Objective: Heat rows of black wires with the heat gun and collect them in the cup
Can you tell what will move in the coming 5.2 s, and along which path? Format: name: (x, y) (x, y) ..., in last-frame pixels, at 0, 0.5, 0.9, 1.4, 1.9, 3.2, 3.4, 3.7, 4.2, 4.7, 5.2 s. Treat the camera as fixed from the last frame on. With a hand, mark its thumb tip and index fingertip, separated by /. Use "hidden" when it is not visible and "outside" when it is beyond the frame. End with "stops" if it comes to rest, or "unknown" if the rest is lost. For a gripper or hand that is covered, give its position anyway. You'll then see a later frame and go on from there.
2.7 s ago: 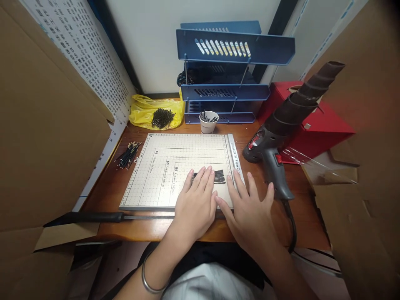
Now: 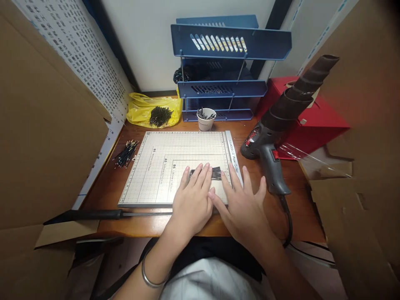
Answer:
bundle of black wires: (209, 173) (208, 173) (209, 173) (209, 173) (209, 173) (209, 179) (210, 179) (210, 184) stops
left hand: (212, 188)/(213, 168) (213, 188)/(213, 168) (213, 189)/(212, 168) (213, 188)/(212, 168) (212, 187)/(212, 168) (209, 181)/(207, 182) (208, 181)/(208, 185) (204, 180)/(204, 186) stops
right hand: (213, 191)/(221, 172) (211, 195)/(217, 175) (215, 192)/(222, 174) (213, 193)/(223, 175) (214, 189)/(221, 172) (218, 188)/(216, 191) (216, 186)/(216, 188) (217, 184)/(217, 184) (215, 183)/(218, 186) stops

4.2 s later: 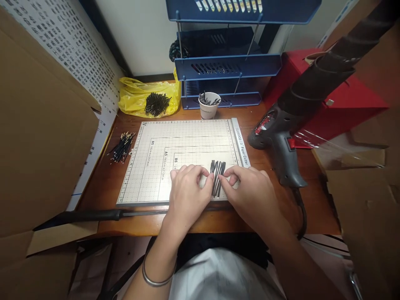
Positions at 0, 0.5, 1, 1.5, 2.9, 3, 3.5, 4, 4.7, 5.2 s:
bundle of black wires: (217, 178) (217, 179) (217, 177) (218, 174) (225, 156) (227, 158) (220, 149) (219, 86) hidden hidden
white paper cup: (209, 105) (209, 105) (209, 105) (209, 105) (209, 105) (209, 105) (209, 105) (209, 105) (208, 108) (203, 98)
left hand: (209, 174)/(208, 180) (210, 175)/(208, 180) (211, 177)/(209, 181) (211, 173)/(212, 182) (232, 163)/(242, 170) (234, 167)/(244, 168) (208, 171)/(215, 169) (210, 178)/(216, 179) stops
right hand: (223, 176)/(225, 180) (220, 177)/(226, 180) (221, 176)/(225, 178) (218, 177)/(224, 179) (227, 165)/(219, 170) (229, 168)/(220, 172) (222, 157)/(214, 162) (214, 78)/(223, 83) (196, 102)/(207, 90) (202, 109)/(197, 89)

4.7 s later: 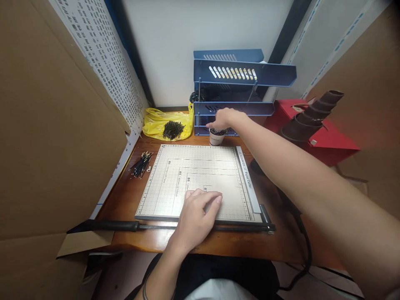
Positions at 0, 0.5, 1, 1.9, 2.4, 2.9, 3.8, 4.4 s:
bundle of black wires: hidden hidden hidden hidden (167, 126) (168, 115) (221, 174) (224, 179)
left hand: (219, 197)/(226, 199) (219, 198)/(225, 199) (203, 181)/(205, 177) unknown
right hand: (208, 132)/(217, 123) (213, 138)/(210, 123) (214, 138)/(211, 125) (250, 206)/(252, 189) (250, 208)/(250, 192) (249, 205)/(248, 193) (235, 187)/(234, 188) (245, 206)/(243, 212)

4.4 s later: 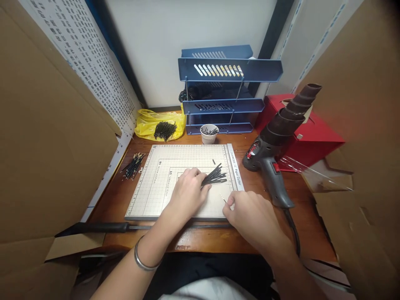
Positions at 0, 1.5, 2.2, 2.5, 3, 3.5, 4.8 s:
single black wire: (226, 203) (234, 190) (228, 189) (227, 189) (227, 191) (225, 196) hidden
left hand: (208, 185)/(209, 180) (224, 173)/(221, 171) (221, 175)/(220, 173) (218, 174)/(217, 173) (222, 176)/(220, 175) (222, 186)/(222, 184) (230, 192)/(228, 196)
right hand: (234, 202)/(232, 209) (236, 194)/(234, 200) (232, 195)/(229, 199) (232, 196)/(229, 200) (231, 196)/(228, 202) (228, 198)/(226, 206) (243, 194)/(242, 197)

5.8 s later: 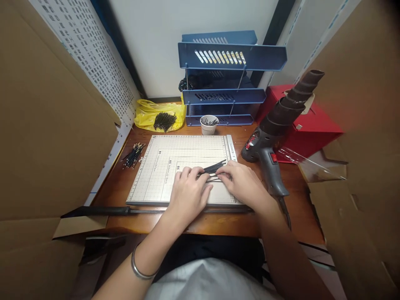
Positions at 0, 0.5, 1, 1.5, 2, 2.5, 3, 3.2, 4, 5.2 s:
bundle of black wires: (211, 171) (212, 172) (214, 172) (218, 170) (222, 168) (222, 168) (222, 169) stops
left hand: (210, 184)/(210, 177) (212, 188)/(212, 177) (223, 191)/(219, 177) (229, 186)/(223, 169) (239, 183)/(229, 164) (231, 184)/(222, 164) (231, 187)/(221, 168) (236, 191)/(225, 169) (223, 163)/(225, 162) (223, 164)/(225, 168)
right hand: (222, 175)/(217, 176) (224, 173)/(220, 174) (237, 180)/(234, 178) (241, 181)/(238, 181) (243, 178)/(240, 176) (235, 169)/(234, 162) (233, 167)/(232, 163) (233, 167)/(232, 163) (236, 163)/(231, 157) (236, 163)/(231, 157)

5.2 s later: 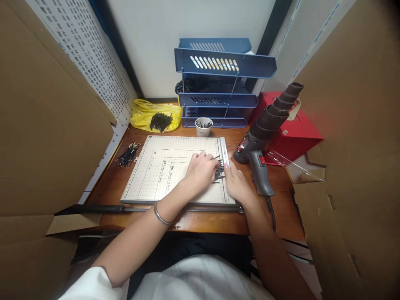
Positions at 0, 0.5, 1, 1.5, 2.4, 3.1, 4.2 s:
bundle of black wires: (216, 171) (214, 169) (215, 168) (219, 168) (212, 164) stops
left hand: (215, 165)/(217, 169) (211, 162)/(216, 159) (220, 173)/(218, 160) (225, 175)/(222, 158) (223, 184)/(224, 166) (220, 185)/(217, 169) (221, 192)/(218, 176)

